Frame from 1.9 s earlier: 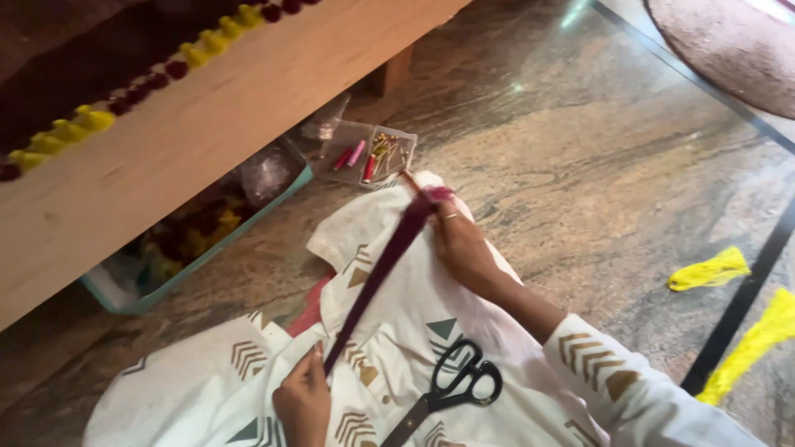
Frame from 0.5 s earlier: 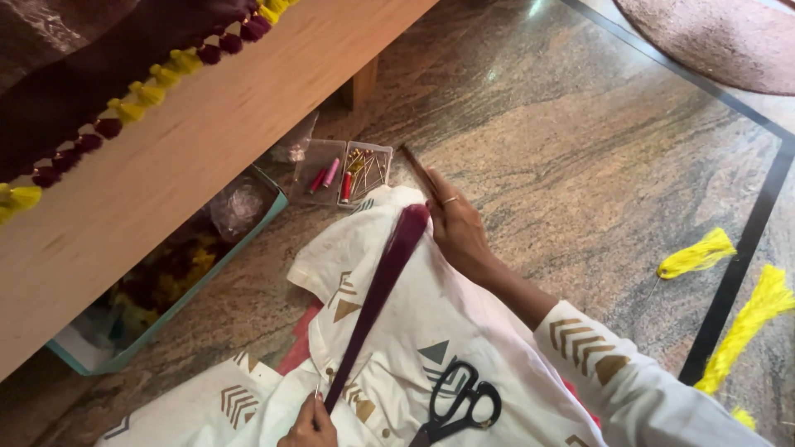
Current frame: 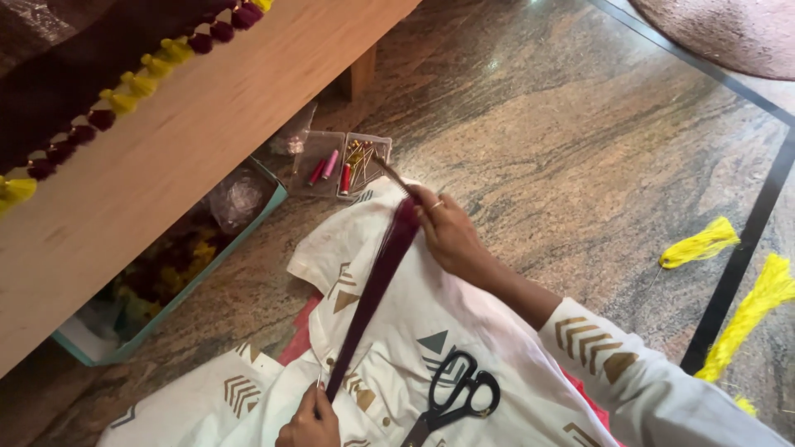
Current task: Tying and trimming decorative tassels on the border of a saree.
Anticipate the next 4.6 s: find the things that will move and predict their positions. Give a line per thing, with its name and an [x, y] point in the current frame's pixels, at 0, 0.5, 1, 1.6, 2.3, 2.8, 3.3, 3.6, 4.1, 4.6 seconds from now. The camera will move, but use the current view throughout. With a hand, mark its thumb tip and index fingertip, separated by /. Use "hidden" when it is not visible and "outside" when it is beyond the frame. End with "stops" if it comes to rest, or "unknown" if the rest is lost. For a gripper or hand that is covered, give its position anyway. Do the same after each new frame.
brown comb: [401, 185] [384, 181] [402, 208] [414, 166] [428, 219] [420, 201] [427, 173] [422, 215] [411, 192] [371, 308]
left hand: [322, 389]/[317, 385] [321, 390]/[317, 389] [325, 392]/[322, 390] [324, 396]/[317, 393] [327, 409]/[318, 400] [324, 410]/[316, 405] [321, 416]/[313, 410] [328, 411]/[321, 406] [327, 408]/[319, 401] [331, 406]/[321, 399]
right hand: [407, 225]/[396, 211] [398, 212]/[389, 191] [408, 229]/[384, 211] [430, 209]/[405, 185] [446, 216]/[429, 197] [422, 228]/[400, 210] [437, 214]/[428, 199] [420, 213]/[416, 208] [429, 218]/[405, 195] [409, 279]/[392, 268]

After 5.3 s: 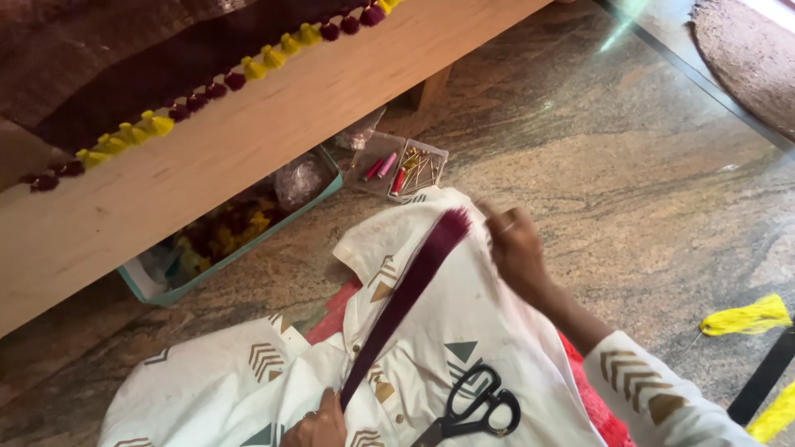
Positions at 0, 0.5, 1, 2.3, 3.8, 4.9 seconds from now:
maroon thread bundle: [405, 296] [404, 299] [405, 288] [431, 286] [438, 280] [407, 309]
brown comb: [489, 215] [413, 283] [383, 315] [583, 214] [502, 215] [500, 202]
left hand: [337, 395]/[330, 389] [338, 401]/[335, 390] [340, 398]/[337, 392] [374, 305]/[393, 290] [360, 322]/[373, 311] [322, 390]/[326, 376]
right hand: [492, 224]/[483, 205] [452, 271]/[433, 263] [415, 309]/[396, 294] [599, 199]/[576, 194] [520, 245]/[517, 251] [500, 228]/[499, 227]

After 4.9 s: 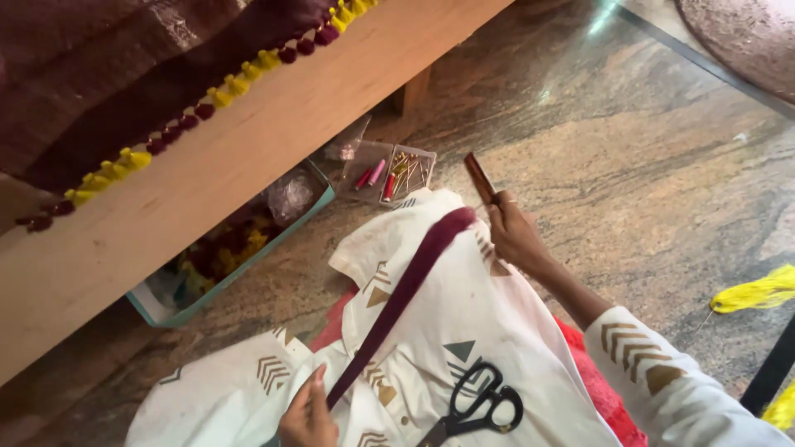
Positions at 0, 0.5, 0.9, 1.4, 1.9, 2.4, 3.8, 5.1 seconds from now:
maroon thread bundle: [399, 298] [398, 288] [401, 287] [402, 278] [399, 287] [403, 298] [354, 288] [86, 336]
brown comb: [483, 186] [450, 240] [461, 242] [488, 199] [499, 178] [491, 189] hidden outside
left hand: [319, 380]/[323, 367] [322, 380]/[324, 369] [339, 381]/[338, 371] [345, 385]/[342, 373] [346, 396]/[340, 381] [341, 400]/[333, 389] [85, 310]/[86, 297] outside
right hand: [485, 212]/[484, 211] [480, 224]/[472, 214] [477, 253]/[473, 247] [495, 219]/[499, 212] [511, 211]/[512, 204] [510, 214]/[508, 214] [265, 281]/[243, 266] [88, 281]/[84, 275]

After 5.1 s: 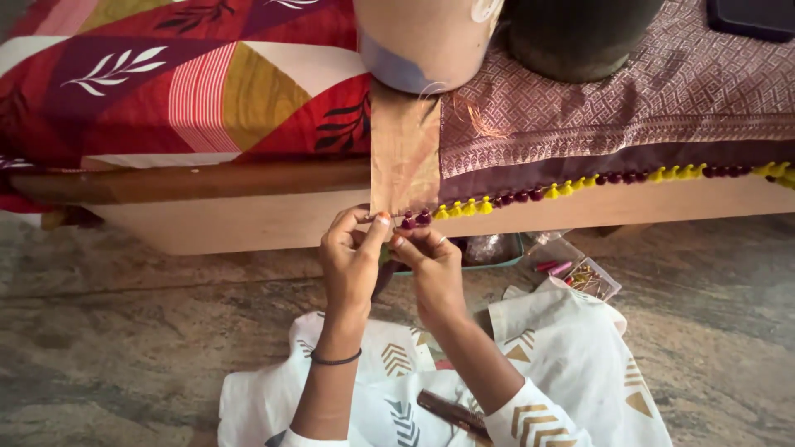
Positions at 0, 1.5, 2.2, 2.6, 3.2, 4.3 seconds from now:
maroon thread bundle: [388, 271] [403, 286] [413, 285] [411, 306] [421, 299] [414, 295]
left hand: [383, 214]/[384, 218] [387, 222]/[388, 227] [394, 221]/[397, 223] [374, 201]/[385, 207] [396, 200]/[399, 228] [407, 234]/[416, 231]
right hand: [398, 240]/[397, 235] [395, 235]/[395, 230] [421, 239]/[436, 220] [402, 247]/[391, 229] [401, 255]/[399, 241] [423, 214]/[422, 212]

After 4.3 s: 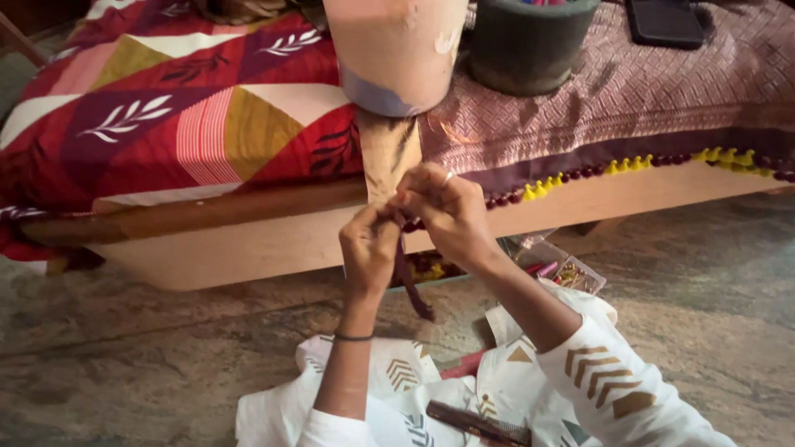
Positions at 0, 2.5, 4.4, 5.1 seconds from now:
maroon thread bundle: [405, 271] [428, 155] [409, 318] [394, 313]
left hand: [393, 218]/[401, 215] [390, 230]/[411, 221] [385, 233]/[373, 249] [382, 242]/[374, 254]
right hand: [405, 196]/[404, 194] outside [427, 431]/[426, 435] [392, 225]/[386, 231]

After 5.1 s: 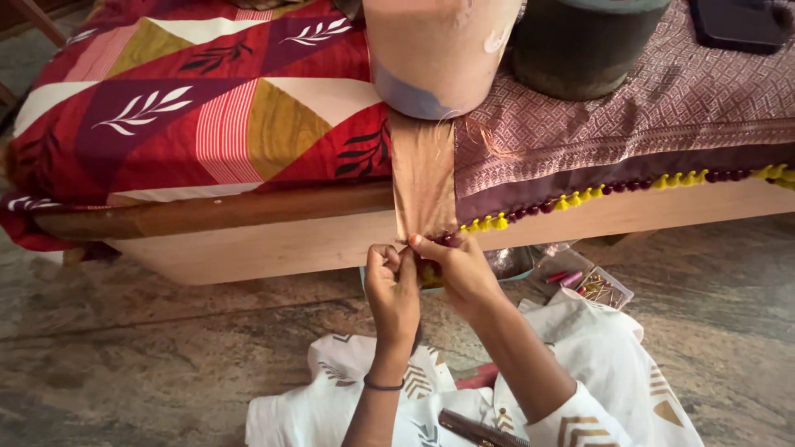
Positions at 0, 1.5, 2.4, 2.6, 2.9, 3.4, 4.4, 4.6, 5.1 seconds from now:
maroon thread bundle: [419, 325] [433, 283] [427, 294] [428, 291] [427, 286] [424, 286] [429, 296] [436, 319] [447, 304]
brown comb: [482, 432] [490, 433] [513, 245] [515, 266] [498, 273] [482, 275] [498, 323] [474, 401] [490, 386]
left hand: [408, 251]/[399, 263] [423, 235]/[432, 241] [420, 234]/[431, 236] [416, 232]/[428, 236] [417, 233]/[425, 236] [418, 235]/[428, 239] [426, 246]/[438, 249] [430, 250]/[437, 252] [427, 254]/[430, 251]
right hand: [420, 234]/[413, 240] [482, 413]/[485, 393] [484, 265]/[458, 242] [488, 279]/[459, 262] [488, 273]/[459, 256] [486, 297]/[475, 283] [474, 328]/[461, 322] [500, 389]/[498, 390] [422, 232]/[417, 241]

